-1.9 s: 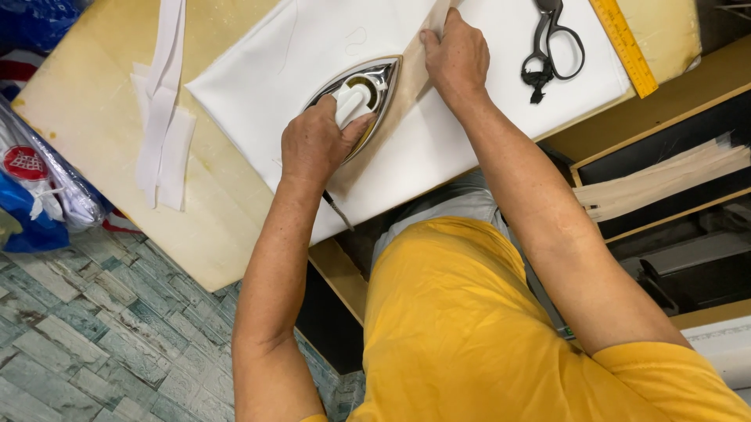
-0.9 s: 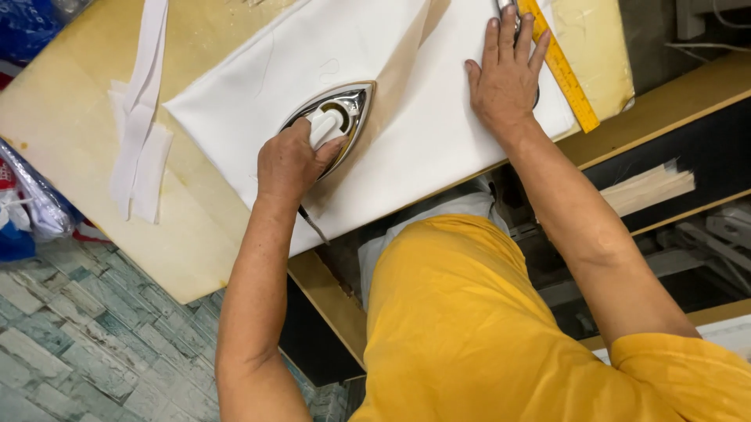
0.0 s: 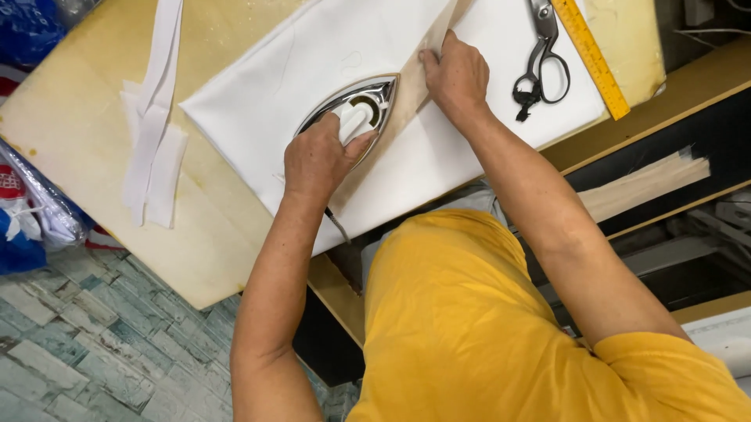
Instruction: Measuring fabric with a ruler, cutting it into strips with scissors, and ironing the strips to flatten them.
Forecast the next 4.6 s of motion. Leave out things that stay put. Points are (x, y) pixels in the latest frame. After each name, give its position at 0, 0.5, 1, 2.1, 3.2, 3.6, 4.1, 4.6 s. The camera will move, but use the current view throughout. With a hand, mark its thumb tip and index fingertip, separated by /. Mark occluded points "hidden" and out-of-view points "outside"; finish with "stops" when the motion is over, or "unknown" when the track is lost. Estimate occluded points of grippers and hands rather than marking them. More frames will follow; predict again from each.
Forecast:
chrome iron with white handle: (347, 124) (355, 117) (361, 107) (367, 101) (379, 85) stops
beige fabric strip: (401, 104) (404, 102) (405, 101) (411, 97) stops
left hand: (374, 135)/(329, 143) (379, 126)/(336, 134) (384, 117)/(342, 127) (391, 114)/(347, 119) (403, 94)/(359, 101) stops
right hand: (427, 53)/(443, 55) (426, 54)/(444, 59) (425, 54)/(442, 59) (444, 29)/(456, 33) (445, 29)/(457, 29) (542, 32)/(554, 2) (467, 20)/(477, 28) (456, 15)/(469, 22)

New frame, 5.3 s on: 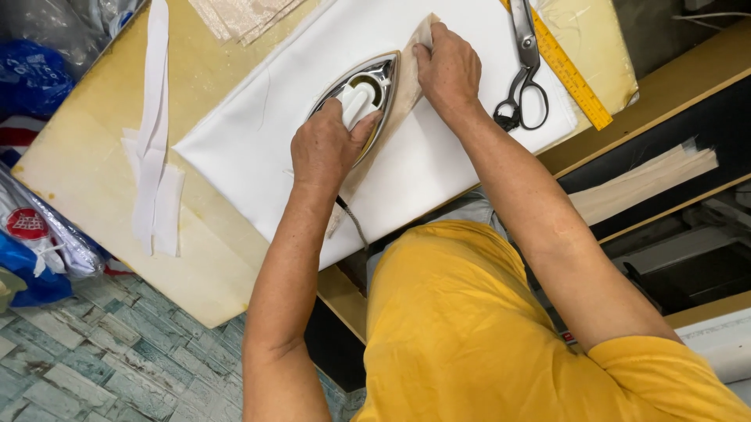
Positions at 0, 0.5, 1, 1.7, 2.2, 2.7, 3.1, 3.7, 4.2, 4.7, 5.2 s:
chrome iron with white handle: (354, 108) (361, 99) (363, 96) (368, 89) (371, 83) (376, 75) (379, 67) (387, 58) (391, 59) (403, 60) (409, 63)
beige fabric strip: (387, 127) (389, 126) (388, 125) (388, 127) (387, 127) (386, 128) (385, 127) (373, 137) stops
left hand: (377, 115)/(336, 129) (384, 105)/(343, 116) (386, 105)/(343, 114) (392, 98)/(348, 107) (396, 94)/(351, 101) (402, 85)/(357, 93) (405, 76)/(359, 86) (413, 65)/(366, 76) (419, 57)/(377, 77) (431, 56)/(391, 79) (439, 55)/(398, 77)
right hand: (420, 47)/(431, 45) (420, 47)/(434, 54) (433, 30)/(446, 35) (434, 31)/(447, 36) (438, 28)/(449, 33) (439, 29)/(449, 34) (445, 29)/(453, 35) (453, 31)/(458, 36) (486, 99)/(495, 67) (550, 68)/(559, 36) (514, 68)/(538, 24)

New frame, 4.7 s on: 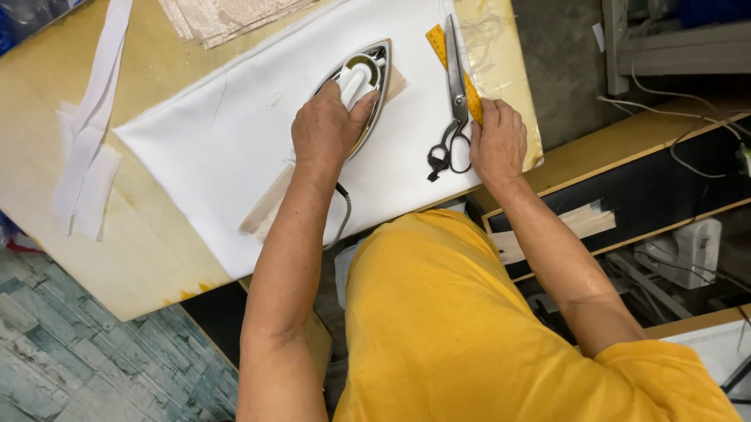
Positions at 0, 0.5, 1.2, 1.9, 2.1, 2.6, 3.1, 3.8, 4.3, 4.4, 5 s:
chrome iron with white handle: (350, 94) (353, 98) (351, 95) (346, 95) (348, 98) (347, 100) (347, 104) (351, 126) (349, 141) (347, 147) (294, 216)
yellow ruler: (466, 94) (466, 94) (497, 78) (488, 99) (452, 107) (460, 134) (407, 94) (244, 27) (231, 37) (234, 44) (269, 68)
black-handled tailor scissors: (458, 105) (458, 105) (458, 105) (458, 105) (457, 97) (488, 108) (495, 91) stops
left hand: (374, 95)/(338, 107) (379, 97)/(342, 107) (376, 91)/(342, 105) (373, 90)/(341, 105) (375, 90)/(343, 102) (375, 88)/(344, 101) (387, 91)/(356, 102) (398, 115)/(364, 135) (396, 132)/(361, 152) (393, 139)/(359, 159) (326, 206)/(311, 218)
right hand: (476, 124)/(484, 100) (447, 118)/(469, 87) (462, 84)/(482, 59) (508, 99)/(513, 97) (475, 93)/(492, 87) (492, 109)/(507, 108) (481, 62)/(479, 46) (401, 21)/(388, 1) (382, 50)/(359, 43) (379, 52)/(360, 47) (403, 75)/(367, 52)

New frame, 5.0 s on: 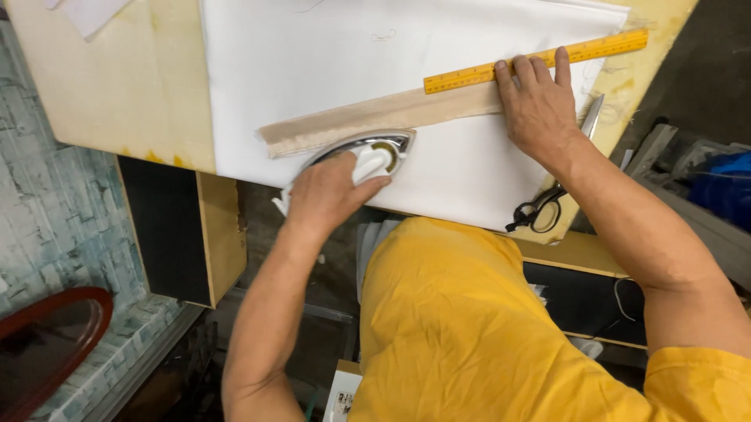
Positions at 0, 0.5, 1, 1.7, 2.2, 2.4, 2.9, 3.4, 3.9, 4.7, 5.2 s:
chrome iron with white handle: (347, 166) (335, 87) (340, 112) (338, 112) (328, 127) (323, 135) (297, 163) (217, 99) (277, 118) (289, 116) (293, 118)
beige fabric strip: (393, 114) (393, 114) (393, 114) (393, 114) (403, 118) (392, 118) (379, 119) (378, 122) (374, 120) (376, 121) (381, 124)
yellow ruler: (537, 62) (540, 64) (540, 63) (534, 67) (523, 68) (502, 69) (481, 77) (480, 77) (468, 76) (471, 76) (461, 84)
left hand: (387, 179)/(358, 177) (373, 100)/(327, 101) (372, 122)/(328, 123) (372, 121)/(332, 123) (366, 140)/(329, 136) (359, 150)/(321, 149) (326, 173)/(295, 177) (256, 105)/(217, 108) (310, 130)/(275, 126) (317, 129)/(279, 129) (320, 132)/(285, 131)
right hand: (515, 103)/(503, 60) (490, 100)/(502, 65) (485, 104)/(504, 64) (485, 105)/(503, 65) (476, 104)/(495, 64) (454, 105)/(473, 65) (437, 117)/(454, 77) (434, 117)/(454, 77) (431, 115)/(451, 75) (428, 114)/(447, 75) (434, 116)/(450, 79)

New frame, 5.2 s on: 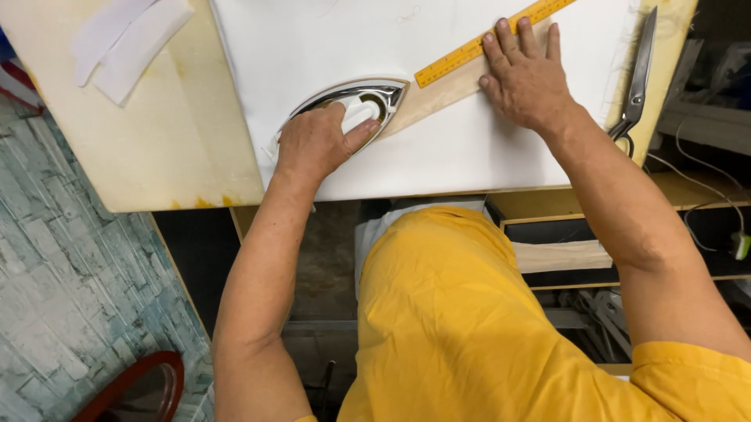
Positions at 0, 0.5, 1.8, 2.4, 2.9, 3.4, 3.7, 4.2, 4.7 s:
chrome iron with white handle: (340, 118) (318, 150) (266, 133) (288, 140) (293, 141) (295, 148) (293, 153) (284, 172) (264, 193)
yellow ruler: (502, 35) (480, 43) (459, 57) (457, 58) (458, 58) (457, 58) (455, 59) (437, 65) (402, 88)
left hand: (372, 124)/(333, 134) (351, 160)/(316, 169) (296, 132)/(260, 144) (322, 151)/(285, 153) (329, 151)/(291, 156) (328, 158)/(294, 162) (326, 163)/(292, 168) (318, 182)/(285, 187) (297, 202)/(271, 206)
right hand: (482, 77)/(487, 35) (457, 81)/(466, 40) (427, 106)/(435, 64) (424, 109)/(431, 65) (424, 107)/(432, 65) (425, 108)/(431, 65) (424, 108)/(431, 66) (406, 110)/(417, 69) (371, 134)/(378, 93)

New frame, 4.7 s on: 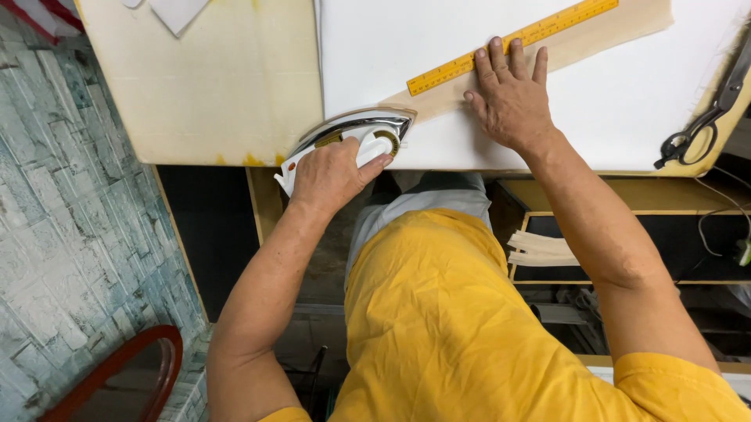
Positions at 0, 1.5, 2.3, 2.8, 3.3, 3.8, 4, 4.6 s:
chrome iron with white handle: (350, 147) (199, 68) (195, 94) stops
beige fabric strip: (521, 68) (521, 68) (521, 68) (521, 68) (521, 68) (521, 68) (521, 68) (537, 65)
yellow ruler: (514, 43) (466, 66) (465, 69) (466, 64) (473, 65) (473, 73) (489, 89) (639, 112)
left hand: (387, 160)/(349, 164) (183, 122)/(154, 106) (207, 129)/(219, 134) (376, 167)/(373, 150) (405, 136)/(400, 118) (392, 118)/(388, 99) (400, 115)/(396, 100) (407, 114)/(402, 101)
right hand: (468, 93)/(480, 49) (421, 115)/(433, 73) (420, 112)/(433, 70) (426, 116)/(432, 75) (428, 117)/(432, 72) (438, 119)/(438, 81) (467, 136)/(452, 104) (601, 95)/(604, 85)

